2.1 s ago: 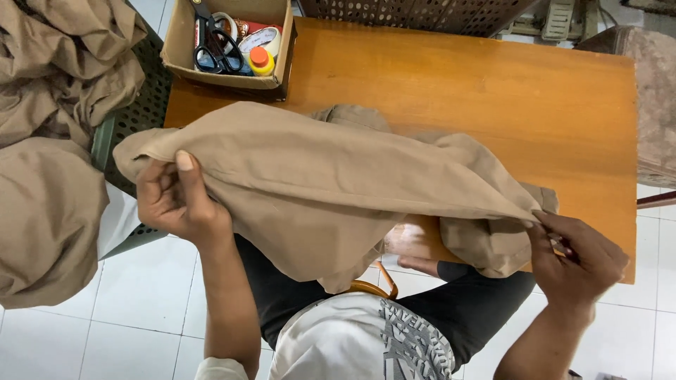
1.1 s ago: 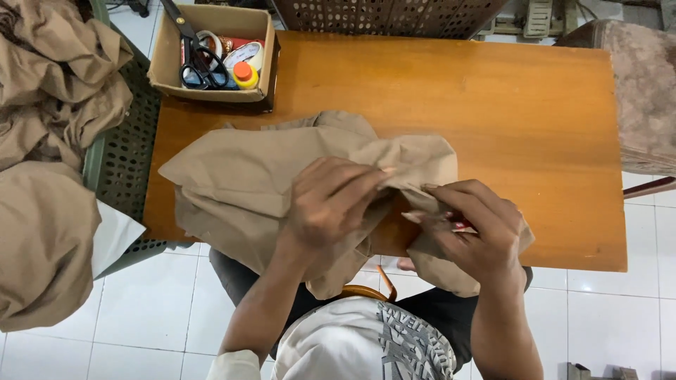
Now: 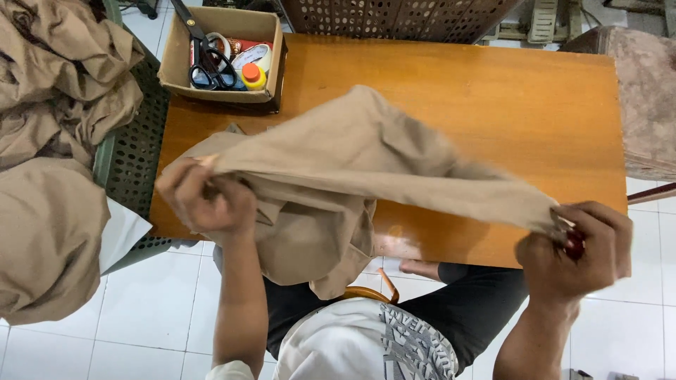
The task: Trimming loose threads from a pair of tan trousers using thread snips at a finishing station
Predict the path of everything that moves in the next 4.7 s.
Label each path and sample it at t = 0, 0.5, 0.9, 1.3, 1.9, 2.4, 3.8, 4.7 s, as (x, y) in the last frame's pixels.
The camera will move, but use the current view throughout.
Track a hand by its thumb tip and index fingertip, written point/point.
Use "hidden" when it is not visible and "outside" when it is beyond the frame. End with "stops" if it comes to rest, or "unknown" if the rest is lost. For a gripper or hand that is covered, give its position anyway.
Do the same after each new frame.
tan trousers: (333, 185) (317, 183) (307, 188) (317, 189) (322, 190) (321, 190) (318, 190) (326, 196)
red thread snips: (571, 241) (513, 272) (462, 300) (491, 295) (473, 295) hidden (533, 264) hidden
left hand: (201, 173)/(207, 167) (193, 156)/(180, 139) (421, 249)/(437, 236) (385, 240)/(407, 241) (395, 260)/(404, 248) (405, 251)/(413, 242) (399, 233)/(411, 229) (332, 157)/(332, 181)
right hand: (564, 233)/(562, 216) (540, 211)/(539, 228) (448, 261)/(448, 254) (444, 257)/(478, 258) (417, 282)/(450, 262) (438, 267)/(443, 264) (483, 223)/(493, 233) (487, 238)/(489, 236)

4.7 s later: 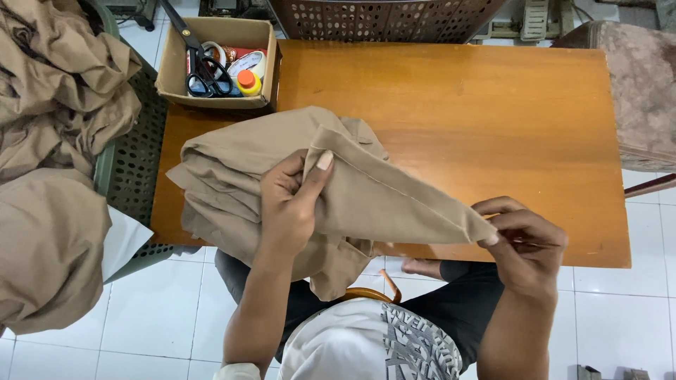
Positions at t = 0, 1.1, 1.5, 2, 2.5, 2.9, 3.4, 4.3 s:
tan trousers: (322, 195) (300, 192) (301, 192) (304, 192) (303, 191) (306, 191) (308, 191) (321, 189)
red thread snips: hidden hidden hidden (474, 276) (461, 273) (467, 277) (476, 281) (482, 309)
left hand: (327, 157)/(327, 180) (416, 281)/(386, 278) (378, 248)/(377, 278) (343, 241)/(342, 276) (362, 239)/(349, 281) (397, 249)/(375, 286) (400, 242)/(387, 271) (457, 301)/(449, 303)
right hand: (483, 232)/(485, 230) (412, 258)/(397, 212) (410, 246)/(419, 229) (421, 250)/(432, 248) (419, 257)/(429, 237) (420, 256)/(421, 245) (438, 255)/(441, 248) (488, 316)/(498, 292)

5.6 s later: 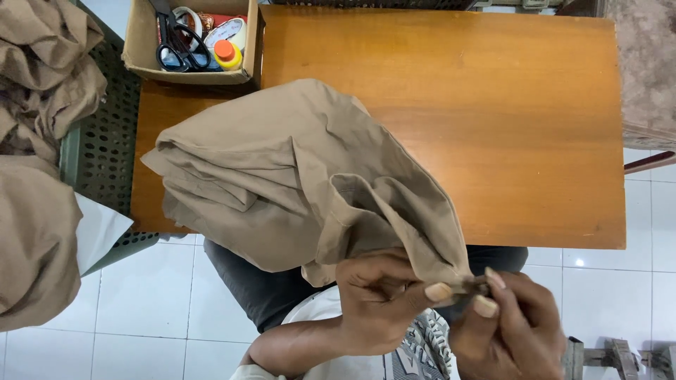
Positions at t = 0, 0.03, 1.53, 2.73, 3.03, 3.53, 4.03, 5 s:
tan trousers: (304, 182) (304, 181) (341, 191) (342, 203) (341, 203) (325, 192) (329, 192) (337, 218)
red thread snips: (477, 286) (487, 285) (524, 240) (610, 192) (627, 198) (638, 213) (610, 225) (542, 254)
left hand: (444, 288)/(432, 283) (442, 283)/(430, 278) (334, 195)/(339, 177) (347, 171)/(344, 136) (336, 161)/(328, 146) (270, 128)/(269, 117) (349, 180)/(356, 168) (330, 186)/(353, 126)
right hand: (488, 293)/(489, 273) (493, 292)/(494, 270) (484, 223)/(486, 222) (575, 185)/(580, 186) (590, 178)/(595, 173) (622, 173)/(626, 172) (428, 208)/(445, 175) (488, 228)/(506, 220)

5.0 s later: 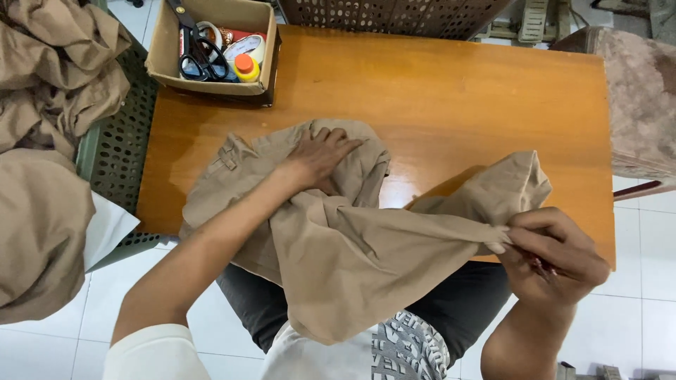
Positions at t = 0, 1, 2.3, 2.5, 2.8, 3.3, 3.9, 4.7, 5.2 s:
tan trousers: (343, 227) (300, 218) (371, 222) (371, 219) (363, 212) (362, 198) (365, 200) (360, 203) (373, 211)
red thread snips: (543, 266) hidden hidden hidden hidden hidden hidden (524, 273) (434, 252)
left hand: (336, 196)/(361, 140) (8, 85)/(14, 67) (394, 199)/(391, 167) (390, 190)/(378, 156) (362, 148)/(346, 134) (334, 155)/(317, 149) (348, 177)/(315, 153) (377, 207)/(340, 197) (365, 154)/(346, 114)
right hand: (492, 240)/(509, 233) (625, 225)/(622, 239) (578, 207)/(590, 211) (583, 203)/(595, 206) (592, 201)/(602, 205) (569, 198)/(580, 192) (543, 217)/(555, 212) (472, 247)/(505, 211) (404, 233)/(408, 220)

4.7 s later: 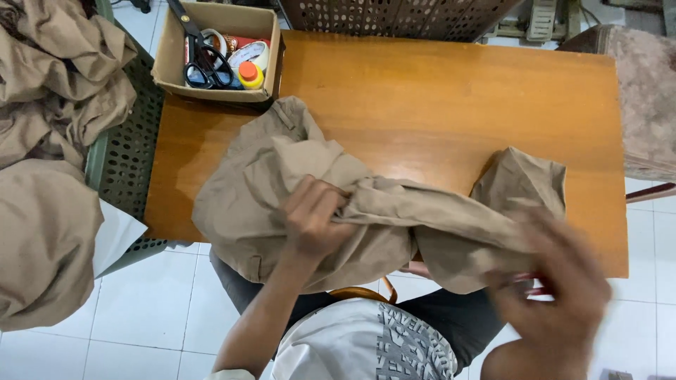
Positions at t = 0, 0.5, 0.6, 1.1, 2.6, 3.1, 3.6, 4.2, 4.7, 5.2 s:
tan trousers: (364, 211) (377, 220) (376, 220) (389, 203) (416, 200) (421, 200) (423, 209) (427, 214) (422, 215) (421, 205)
red thread snips: (533, 285) (440, 262) (443, 260) (515, 256) (544, 261) hidden hidden hidden hidden (443, 261)
left hand: (382, 216)/(345, 205) (369, 162)/(351, 121) (384, 155)/(339, 137) (359, 117)/(331, 128) (368, 155)/(346, 120) (317, 119)/(320, 124) (372, 192)/(370, 150) (333, 203)/(312, 206) (338, 235)/(328, 225) (384, 243)/(393, 235)
right hand: (479, 257)/(513, 221) (409, 242)/(414, 229) (409, 240)/(416, 227) (472, 218)/(499, 218) (508, 235)/(519, 223) (570, 228)/(571, 238) (559, 221)/(564, 235) (565, 243)/(564, 263) (539, 227)/(547, 245) (405, 251)/(410, 225)

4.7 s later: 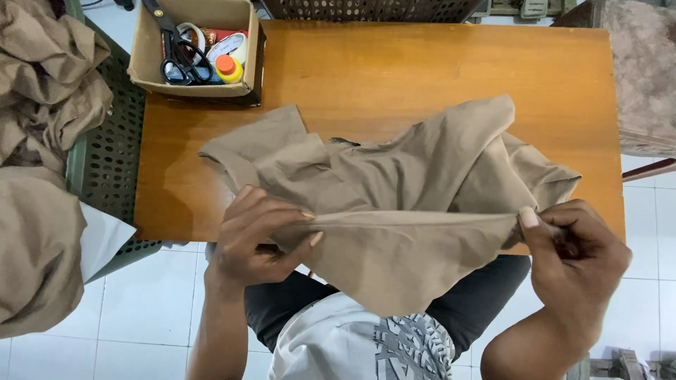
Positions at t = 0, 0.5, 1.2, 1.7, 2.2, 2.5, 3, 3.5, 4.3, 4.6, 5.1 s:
tan trousers: (407, 206) (404, 196) (414, 211) (424, 220) (426, 220) (421, 211) (422, 210) (420, 213) (422, 202) (417, 204) (422, 205)
red thread snips: hidden (429, 252) (541, 261) (615, 267) (612, 286) (537, 300) (528, 296) (562, 297) (443, 291) (447, 303) hidden
left hand: (319, 231)/(309, 221) (365, 238)/(374, 228) (254, 211)/(252, 192) (207, 196)/(210, 204) (189, 171)/(189, 176) (356, 244)/(348, 263) (411, 250)/(401, 238) (392, 245)/(401, 246) (410, 250)/(407, 261) (408, 256)/(399, 270) (359, 265)/(340, 270)
right hand: (529, 212)/(537, 230) (391, 243)/(395, 216) (540, 230)/(553, 236) (569, 227)/(590, 246) (564, 245)/(579, 264) (485, 271)/(506, 272) (472, 266)/(503, 270) (502, 267)/(533, 270) (405, 272)/(422, 293) (411, 282)/(427, 299) (467, 266)/(472, 280)

